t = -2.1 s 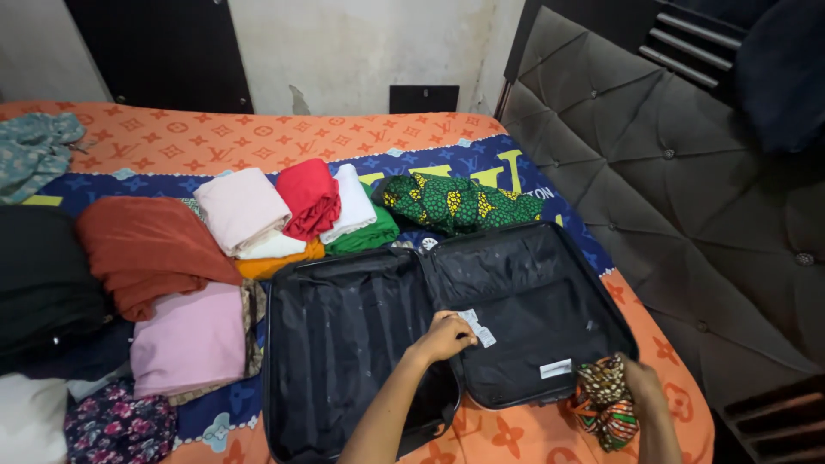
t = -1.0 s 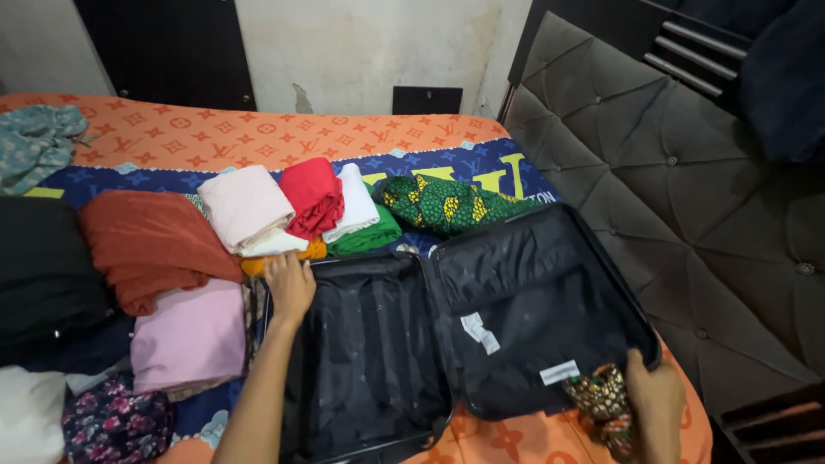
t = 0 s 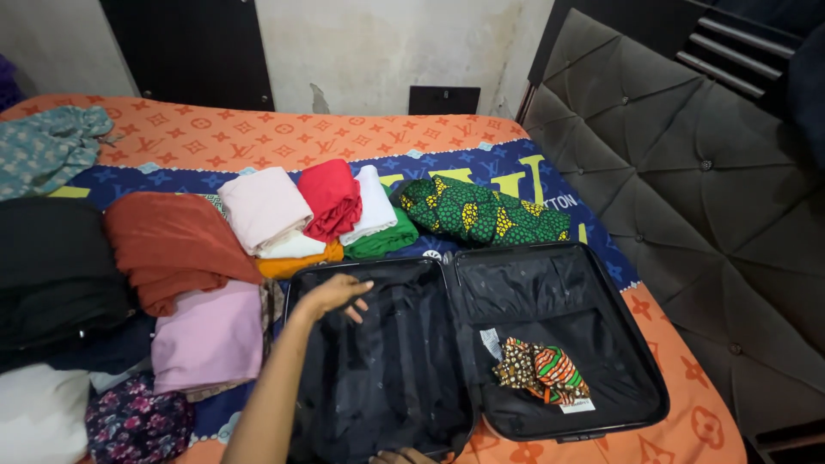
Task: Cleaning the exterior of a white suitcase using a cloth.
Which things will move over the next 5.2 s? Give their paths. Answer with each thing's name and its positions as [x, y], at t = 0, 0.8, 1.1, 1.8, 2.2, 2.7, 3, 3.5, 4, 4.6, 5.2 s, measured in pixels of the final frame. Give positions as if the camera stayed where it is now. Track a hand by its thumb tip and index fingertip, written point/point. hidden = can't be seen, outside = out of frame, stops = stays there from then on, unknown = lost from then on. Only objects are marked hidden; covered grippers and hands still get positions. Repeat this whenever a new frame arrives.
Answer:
left hand: [370, 283]/[367, 293] [376, 324]/[375, 301] [370, 323]/[365, 295] [377, 313]/[371, 314] [367, 313]/[351, 292] [368, 323]/[370, 315] [367, 324]/[369, 318] [370, 318]/[371, 316] [367, 324]/[369, 324] [367, 329]/[370, 329] [367, 333]/[366, 327]
right hand: outside/[384, 463] [404, 462]/[382, 435] [420, 462]/[401, 450] [383, 370]/[377, 387] [370, 365]/[368, 367] [373, 397]/[353, 388] [375, 374]/[381, 369] [368, 350]/[373, 348] [372, 349]/[382, 348] [369, 356]/[387, 348] [368, 356]/[380, 346]

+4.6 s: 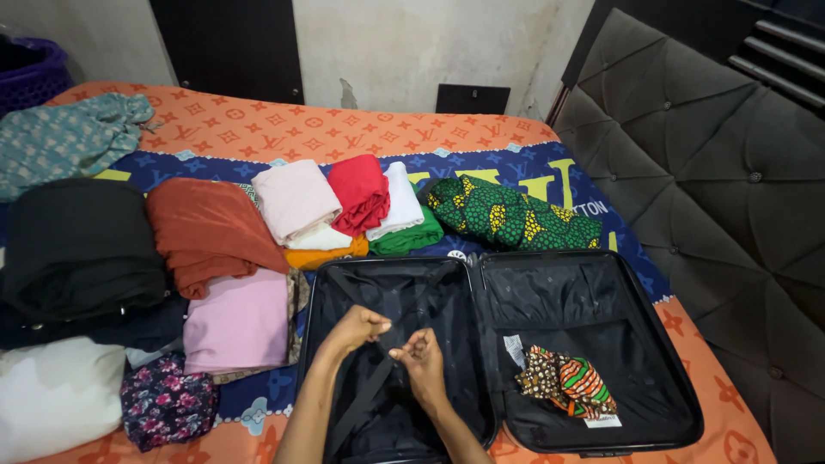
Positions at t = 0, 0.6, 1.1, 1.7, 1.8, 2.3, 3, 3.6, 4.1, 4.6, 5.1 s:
white suitcase with black lining: [490, 354] [490, 354] [490, 354] [490, 354] [490, 354] [490, 354] [480, 334] [425, 319] [396, 337] [399, 341] [421, 340]
orange, green and brown patterned cloth: [566, 383] [566, 383] [566, 383] [566, 383] [576, 381] [687, 383] [595, 318] [449, 433] [526, 359] [430, 382] [392, 269]
left hand: [389, 323]/[391, 323] [389, 327]/[388, 322] [389, 337]/[385, 314] [376, 327]/[363, 312] [376, 328]/[365, 318] [374, 332]/[371, 324] [373, 334]/[371, 326] [285, 293]/[322, 285] [307, 315]/[294, 313] [321, 334]/[326, 329] [347, 350]/[334, 347]
right hand: [391, 351]/[410, 344] [390, 351]/[402, 342] [397, 346]/[396, 350] [519, 359]/[551, 326] [529, 402]/[541, 342] [693, 364]/[687, 377] [599, 340]/[643, 323] [464, 412]/[473, 380] [527, 358]/[523, 362] [433, 400]/[428, 367] [377, 274]/[377, 259]

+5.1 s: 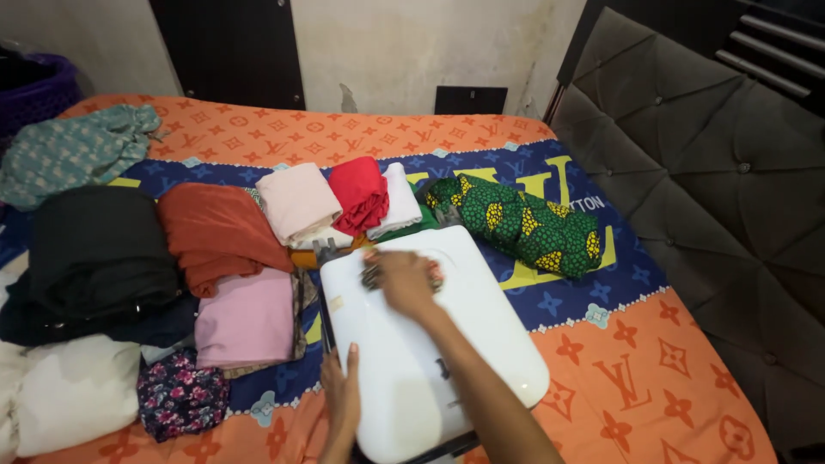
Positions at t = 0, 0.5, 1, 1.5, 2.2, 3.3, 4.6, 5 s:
white suitcase with black lining: [428, 342] [434, 342] [428, 342] [433, 340] [432, 344] [444, 322] stops
orange, green and brown patterned cloth: [397, 271] [395, 262] [510, 309] [497, 341] [475, 397] [467, 391] [484, 402] [480, 402]
left hand: [355, 351]/[342, 349] [355, 377]/[345, 365] [350, 375]/[346, 367] [351, 375]/[347, 365] [348, 369]/[342, 365] [359, 324]/[358, 319] [357, 324]/[358, 328] [356, 325]/[358, 329]
right hand: [383, 277]/[382, 261] [371, 264]/[371, 263] [509, 316]/[506, 293] unknown

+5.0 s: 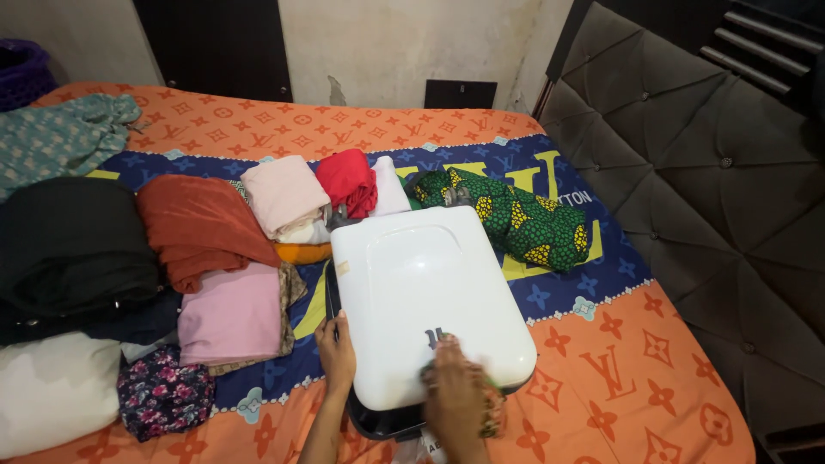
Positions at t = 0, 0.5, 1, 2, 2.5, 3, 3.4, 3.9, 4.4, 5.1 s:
white suitcase with black lining: [427, 313] [426, 315] [426, 313] [440, 299] [443, 283] [451, 279] [451, 279] [455, 284] stops
orange, green and brown patterned cloth: [464, 391] [431, 400] [518, 395] [467, 386] [470, 345] [527, 374] [472, 347] [520, 374] [504, 359] [480, 396]
left hand: [341, 316]/[343, 319] [340, 317]/[341, 319] [337, 319]/[341, 320] [395, 377]/[361, 362] [420, 324]/[428, 345] [442, 307]/[450, 305] [435, 305]/[446, 321] [446, 316]/[450, 341] [443, 318]/[441, 347] [460, 326]/[464, 350]
right hand: [439, 377]/[447, 342] [379, 406]/[370, 370] [537, 365]/[533, 343] [470, 399]/[478, 377] [472, 368]/[467, 346] [520, 383]/[526, 364] [462, 354]/[459, 330] [511, 379]/[520, 357] [505, 377]/[501, 344] [495, 378]/[504, 353]

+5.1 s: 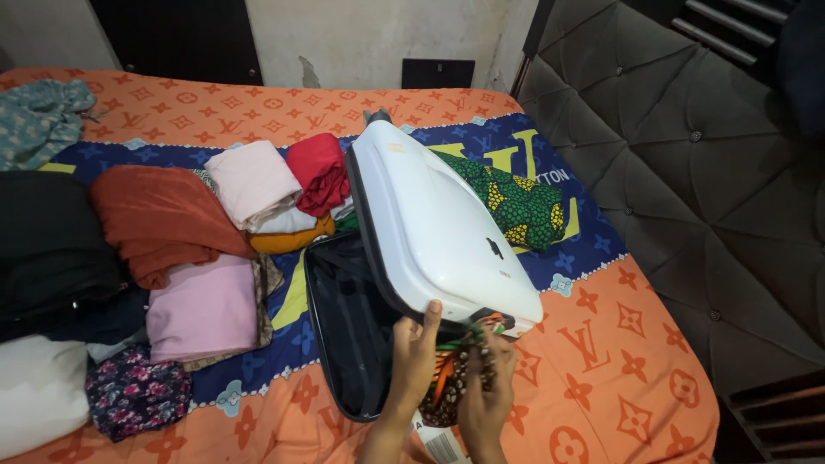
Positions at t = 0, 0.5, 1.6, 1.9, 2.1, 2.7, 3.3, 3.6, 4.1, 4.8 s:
orange, green and brown patterned cloth: [458, 371] [463, 381] [506, 380] [499, 384] [475, 380] [479, 384] [491, 386] [471, 384] [477, 364] [496, 361]
left hand: [436, 304]/[441, 327] [439, 308]/[426, 346] [423, 301]/[423, 332] [421, 303]/[411, 337] [423, 302]/[415, 336] [417, 304]/[421, 331] [419, 305]/[418, 338] [412, 304]/[421, 327] [416, 304]/[432, 314] [405, 319]/[424, 327]
right hand: [472, 353]/[480, 328] [487, 353]/[482, 339] [541, 344]/[546, 354] [556, 335]/[545, 342] [515, 337]/[517, 328] [491, 325]/[489, 316] [502, 323]/[498, 316] [479, 327]/[479, 313] [481, 363]/[494, 331] [434, 347]/[433, 322]

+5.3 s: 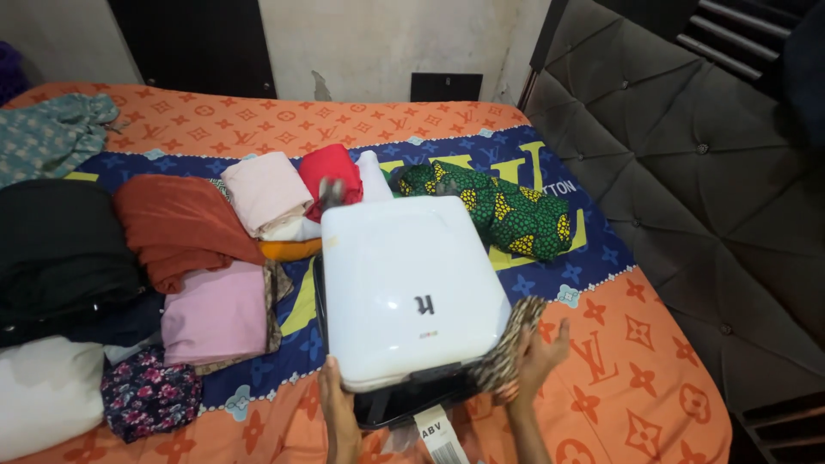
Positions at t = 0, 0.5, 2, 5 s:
orange, green and brown patterned cloth: [508, 348] [490, 341] [447, 240] [391, 420]
left hand: [332, 363]/[337, 352] [344, 367]/[332, 351] [351, 371]/[329, 358] [333, 384]/[337, 364]
right hand: [529, 328]/[544, 322] [489, 317]/[492, 290] [431, 228]/[432, 206] [384, 426]/[439, 406]

